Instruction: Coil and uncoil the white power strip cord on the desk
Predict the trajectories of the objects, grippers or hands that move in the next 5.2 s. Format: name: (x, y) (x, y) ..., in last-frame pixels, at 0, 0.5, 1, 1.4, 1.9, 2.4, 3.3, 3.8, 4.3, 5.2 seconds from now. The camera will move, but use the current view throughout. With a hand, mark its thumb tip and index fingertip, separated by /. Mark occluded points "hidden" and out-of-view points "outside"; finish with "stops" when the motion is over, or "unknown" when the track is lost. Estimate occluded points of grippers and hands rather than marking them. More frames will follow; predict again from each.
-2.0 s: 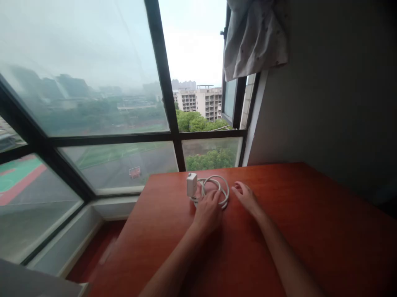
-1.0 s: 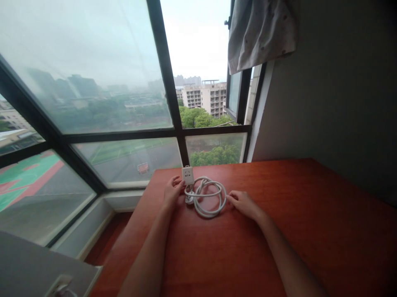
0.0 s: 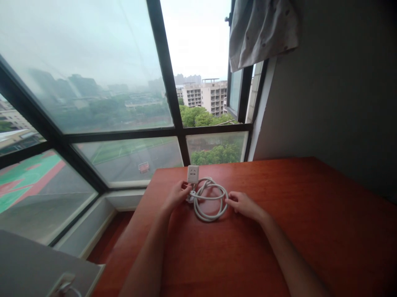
white power strip with cord: (207, 196) (208, 196) (210, 197) (211, 197) (211, 196) (211, 196) (209, 196) (210, 196) (210, 197) (217, 195)
left hand: (194, 186)/(191, 187) (193, 180)/(191, 176) (196, 186)/(195, 185) (194, 184)/(194, 176) (199, 184)/(196, 178) (199, 185)/(196, 178) (190, 183)/(191, 182) (196, 189)/(190, 192) (196, 192)/(192, 188) (201, 193)/(207, 182)
right hand: (226, 200)/(228, 205) (228, 192)/(230, 202) (230, 191)/(230, 195) (230, 191)/(229, 195) (230, 192)/(229, 195) (229, 192)/(228, 195) (230, 193)/(229, 196) (231, 191)/(230, 196) (229, 194)/(229, 199) (220, 178)/(219, 176)

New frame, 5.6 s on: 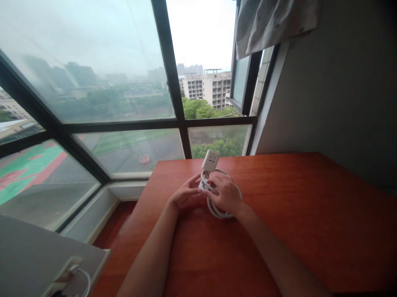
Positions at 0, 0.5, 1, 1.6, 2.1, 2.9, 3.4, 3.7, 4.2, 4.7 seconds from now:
white power strip with cord: (215, 181) (215, 180) (212, 182) (219, 187) (225, 194) (222, 192) (217, 193) (223, 195) (219, 194) (218, 193)
left hand: (202, 192)/(206, 172) (206, 190)/(208, 175) (206, 187)/(207, 176) (208, 187)/(209, 175) (210, 191)/(214, 180) (208, 184)/(207, 181) (202, 179)/(200, 180) (223, 188)/(224, 182) (214, 180)/(218, 175) (217, 184)/(217, 183)
right hand: (205, 191)/(206, 184) (208, 186)/(210, 185) (213, 185)/(210, 186) (224, 172)/(221, 176) (230, 171)/(228, 172) (240, 166)/(240, 162) (242, 170)/(241, 165) (243, 175)/(243, 169) (242, 178)/(244, 174) (239, 178)/(240, 173)

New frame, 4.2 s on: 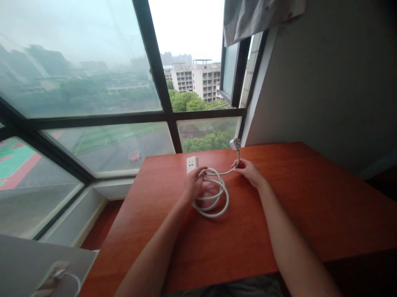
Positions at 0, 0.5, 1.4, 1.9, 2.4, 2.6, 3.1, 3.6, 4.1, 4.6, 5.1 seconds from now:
left hand: (205, 174)/(208, 169) (207, 177)/(208, 176) (209, 177)/(210, 176) (206, 176)/(208, 176) (211, 180)/(215, 177) (213, 180)/(218, 178) (206, 172)/(209, 174) (209, 178)/(202, 178) (211, 184)/(214, 187) (205, 181)/(206, 185) (204, 182)/(205, 187)
right hand: (232, 170)/(234, 166) (229, 171)/(230, 166) (214, 178)/(218, 178) (219, 177)/(218, 176) (217, 177)/(215, 177) (215, 177)/(212, 176) (217, 174)/(214, 166) (216, 176)/(214, 170) (213, 175)/(210, 170) stops

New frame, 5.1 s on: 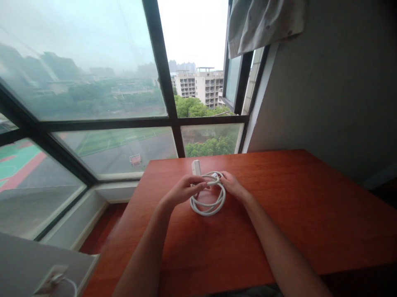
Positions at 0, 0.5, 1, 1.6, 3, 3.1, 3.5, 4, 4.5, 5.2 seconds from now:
left hand: (208, 186)/(209, 192) (204, 186)/(204, 190) (203, 184)/(204, 189) (204, 184)/(206, 188) (193, 174)/(194, 174) (195, 178)/(196, 179) (198, 182)/(200, 182) (196, 183)/(199, 182) (199, 185)/(203, 184) (197, 183)/(203, 181)
right hand: (217, 177)/(213, 176) (219, 178)/(216, 175) (222, 180)/(216, 175) (220, 179)/(217, 176) (248, 162)/(252, 153) (248, 162)/(253, 153) (248, 162)/(254, 153) (249, 162)/(258, 154) (249, 162)/(259, 153) (245, 163)/(255, 151)

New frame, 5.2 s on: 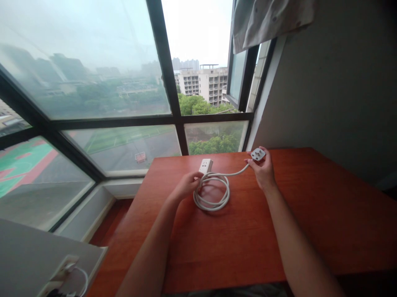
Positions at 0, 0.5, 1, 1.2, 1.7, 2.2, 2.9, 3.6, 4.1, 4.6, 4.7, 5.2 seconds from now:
white power strip with cord: (212, 186) (210, 185) (211, 186) (211, 186) (211, 186) (211, 186) (214, 182) (215, 178) (215, 177) (214, 175) (210, 175) (207, 174)
left hand: (201, 181)/(206, 178) (200, 178)/(203, 177) (199, 181)/(198, 182) (198, 181)/(199, 181) (199, 180)/(198, 181) (198, 179)/(197, 181) (204, 178)/(203, 179) (208, 174)/(207, 175) (206, 175)/(208, 174) (201, 172)/(198, 172) (194, 170)/(191, 170) (188, 168)/(189, 166)
right hand: (249, 161)/(260, 148) (246, 163)/(255, 150) (248, 169)/(252, 166) (249, 170)/(251, 170) (248, 171)/(253, 173) (251, 165)/(255, 160) (201, 182)/(205, 186) (212, 178)/(208, 182) (214, 176)/(209, 179) (215, 179)/(211, 181) (216, 179)/(212, 180) (225, 170)/(219, 166)

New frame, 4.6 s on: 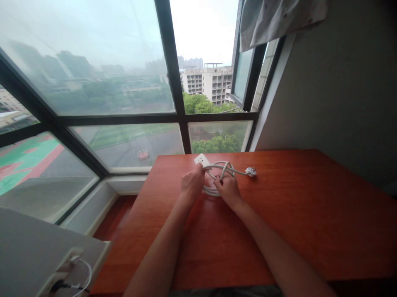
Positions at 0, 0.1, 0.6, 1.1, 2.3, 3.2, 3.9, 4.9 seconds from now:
left hand: (204, 171)/(201, 171) (197, 168)/(194, 169) (191, 167)/(192, 164) (198, 168)/(202, 168) (207, 173)/(214, 175) (207, 173)/(215, 176) (198, 171)/(203, 167) (195, 163)/(197, 165)
right hand: (218, 178)/(214, 180) (219, 178)/(215, 179) (228, 169)/(222, 166) (241, 160)/(236, 162) (244, 158)/(242, 164) (237, 162)/(237, 171) (241, 165)/(240, 169) (240, 170)/(239, 163)

